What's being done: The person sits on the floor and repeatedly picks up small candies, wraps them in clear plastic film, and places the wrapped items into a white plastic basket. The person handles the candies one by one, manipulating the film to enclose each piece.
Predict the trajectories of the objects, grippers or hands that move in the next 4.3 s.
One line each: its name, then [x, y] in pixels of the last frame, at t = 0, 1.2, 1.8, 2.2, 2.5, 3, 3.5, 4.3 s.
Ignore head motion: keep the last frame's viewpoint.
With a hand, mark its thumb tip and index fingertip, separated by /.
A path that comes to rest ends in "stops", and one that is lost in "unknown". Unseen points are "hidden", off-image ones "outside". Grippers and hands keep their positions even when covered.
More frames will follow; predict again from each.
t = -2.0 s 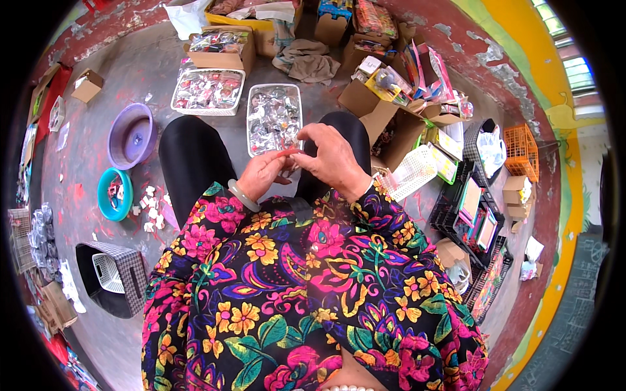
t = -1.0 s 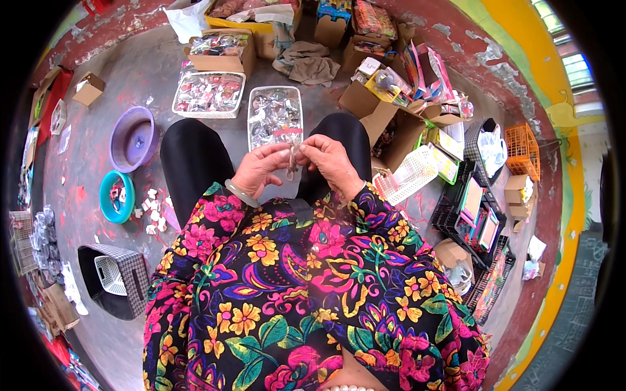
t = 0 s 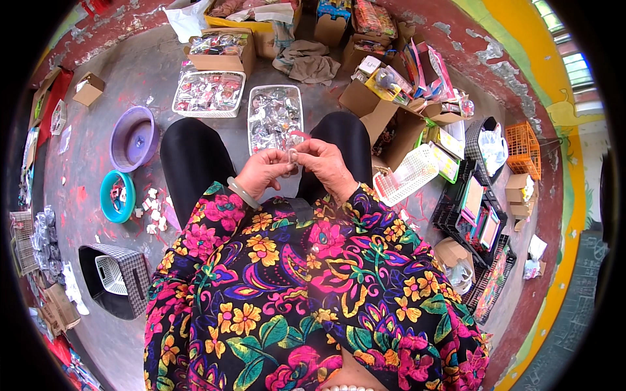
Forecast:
small clear plastic bag: [291, 157] [296, 155] [293, 159] [290, 170] [291, 163] [285, 167] [285, 172] [287, 184]
thin hair tie with charm: [291, 164] [295, 159] [293, 162] [288, 178] [291, 167] [284, 176] hidden hidden
red peel-off strip: [299, 135] [307, 129] [306, 144] [290, 148] [288, 147] [286, 148] [285, 152] hidden
left hand: [290, 165]/[289, 165] [292, 167]/[293, 163] [292, 168]/[295, 150] [288, 161]/[295, 155] [283, 153]/[293, 150] [278, 152]/[288, 149] [285, 163]/[296, 158] [288, 167]/[296, 159]
right hand: [295, 155]/[293, 153] [302, 148]/[299, 147] [301, 150]/[296, 147] [300, 151]/[296, 150] [300, 150]/[298, 151] [304, 146]/[305, 148] [293, 159]/[290, 155] [293, 163]/[296, 161]

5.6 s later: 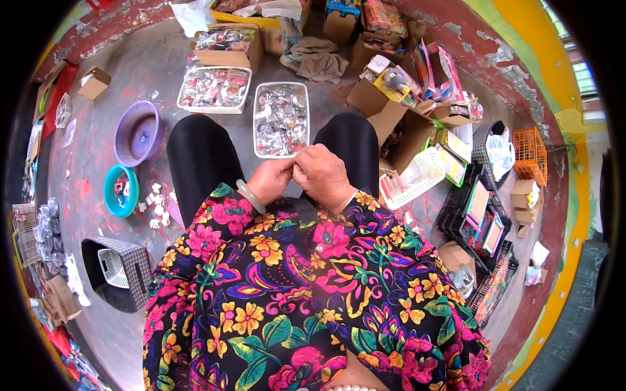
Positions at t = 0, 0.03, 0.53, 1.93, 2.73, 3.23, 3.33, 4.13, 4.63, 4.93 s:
small clear plastic bag: [292, 186] [292, 186] [294, 173] [294, 164] [289, 170] [289, 171] [289, 170] [290, 170] [315, 168] [306, 169]
thin hair tie with charm: hidden hidden hidden hidden [289, 173] [289, 174] [289, 174] [290, 175] [313, 178] [306, 181]
red peel-off strip: hidden hidden [296, 158] [374, 156] hidden hidden hidden hidden hidden hidden
left hand: [294, 169]/[303, 161] [295, 169]/[303, 162] [293, 164]/[305, 162] [282, 155]/[294, 154] [276, 153]/[287, 153] [276, 154]/[287, 154] [277, 154]/[288, 154] [278, 155]/[289, 155] [291, 149]/[306, 150] [291, 152]/[308, 149]
right hand: [300, 164]/[303, 163] [300, 164]/[303, 163] [304, 164]/[305, 158] [393, 153]/[390, 150] [410, 228]/[411, 227] [406, 230]/[407, 231] [406, 237]/[409, 238] [422, 233]/[413, 233] [367, 167]/[363, 152] [324, 159]/[320, 156]

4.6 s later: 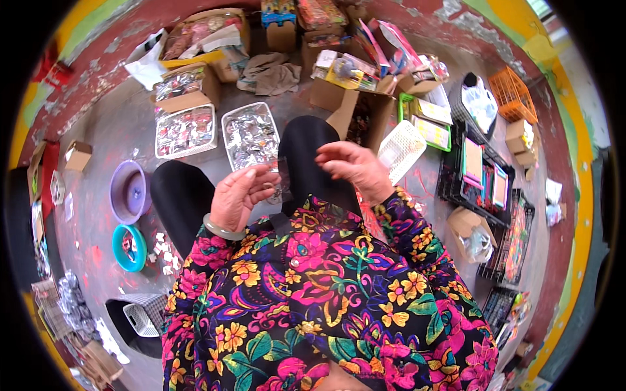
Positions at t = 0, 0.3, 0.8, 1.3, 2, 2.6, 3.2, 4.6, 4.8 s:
small clear plastic bag: [277, 182] [267, 186] [270, 191] [277, 196] [271, 180] [274, 192] [253, 178] [249, 161] hidden
thin hair tie with charm: [278, 192] [270, 196] [271, 194] [275, 203] [265, 189] [271, 195] [257, 183] hidden hidden
left hand: [249, 172]/[265, 167] [248, 175]/[265, 167] [262, 179]/[270, 172] [253, 179]/[267, 170] [254, 174]/[262, 169] [262, 188]/[272, 186] [235, 163]/[245, 160] [248, 150]/[249, 149] [247, 155]/[242, 148]
right hand: [328, 165]/[321, 151] [280, 171]/[277, 170] [284, 175]/[279, 171] [290, 175]/[283, 175] [299, 158]/[289, 155] [286, 189]/[287, 186] [302, 167]/[297, 162] [315, 157]/[312, 151] [315, 158]/[311, 152]

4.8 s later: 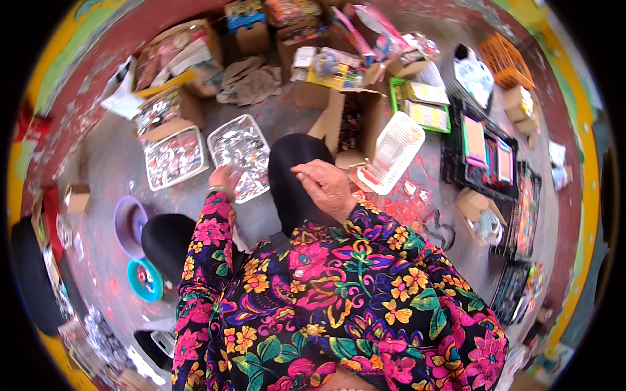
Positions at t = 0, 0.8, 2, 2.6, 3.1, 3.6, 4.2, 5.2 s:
left hand: [239, 173]/[233, 166] [256, 214]/[262, 215] [246, 210]/[252, 211] stops
right hand: [303, 177]/[298, 171] [395, 168]/[397, 161] [382, 153]/[383, 152] [384, 154]/[385, 155] [386, 152]/[388, 153] [385, 156]/[386, 156] stops

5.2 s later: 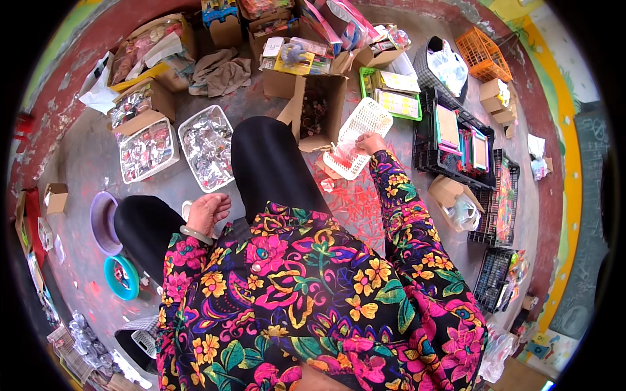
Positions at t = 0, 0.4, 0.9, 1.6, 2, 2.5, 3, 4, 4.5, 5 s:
small clear bag with red strip: hidden [357, 141] [368, 132] [217, 205] [200, 188] [227, 204] [211, 197] [209, 193] [215, 189] [217, 188]
left hand: [218, 195]/[225, 197] [217, 195]/[224, 197] [217, 193]/[223, 195] [214, 211]/[208, 185] [201, 191]/[206, 184] [221, 198]/[223, 197] [213, 198]/[211, 193] [210, 198]/[209, 185] [217, 196]/[217, 187] [220, 197]/[220, 189]
right hand: [355, 143]/[354, 141] [354, 139]/[358, 141] [372, 122]/[370, 120] [234, 181]/[226, 185] [240, 174]/[236, 170] [228, 194]/[228, 195] [220, 193]/[220, 190] [222, 195]/[219, 190] [224, 192]/[223, 183] [230, 193]/[223, 181]

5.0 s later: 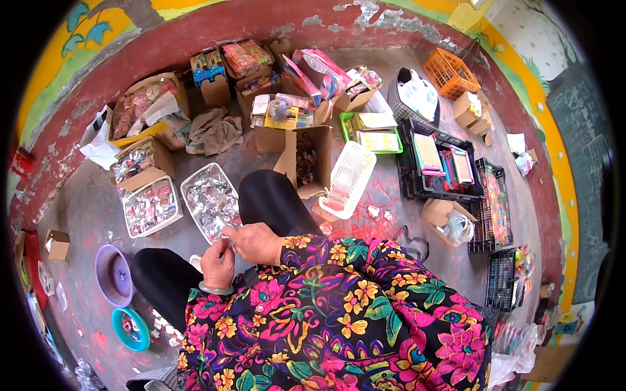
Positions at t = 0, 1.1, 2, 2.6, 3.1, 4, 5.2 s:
brown hair tie with beads: hidden hidden hidden [305, 150] [225, 234] [229, 235] [234, 250]
left hand: [228, 248]/[227, 241] [211, 246]/[213, 244] [218, 247]/[221, 246] [217, 241]/[220, 237] [224, 237]/[229, 238] [228, 237]/[234, 229] [222, 237]/[236, 234]
right hand: [237, 244]/[229, 233] [309, 177]/[307, 172] [300, 162]/[301, 160] [322, 146]/[314, 147] [228, 224]/[229, 226] [236, 230]/[234, 227] [236, 241]/[231, 240]

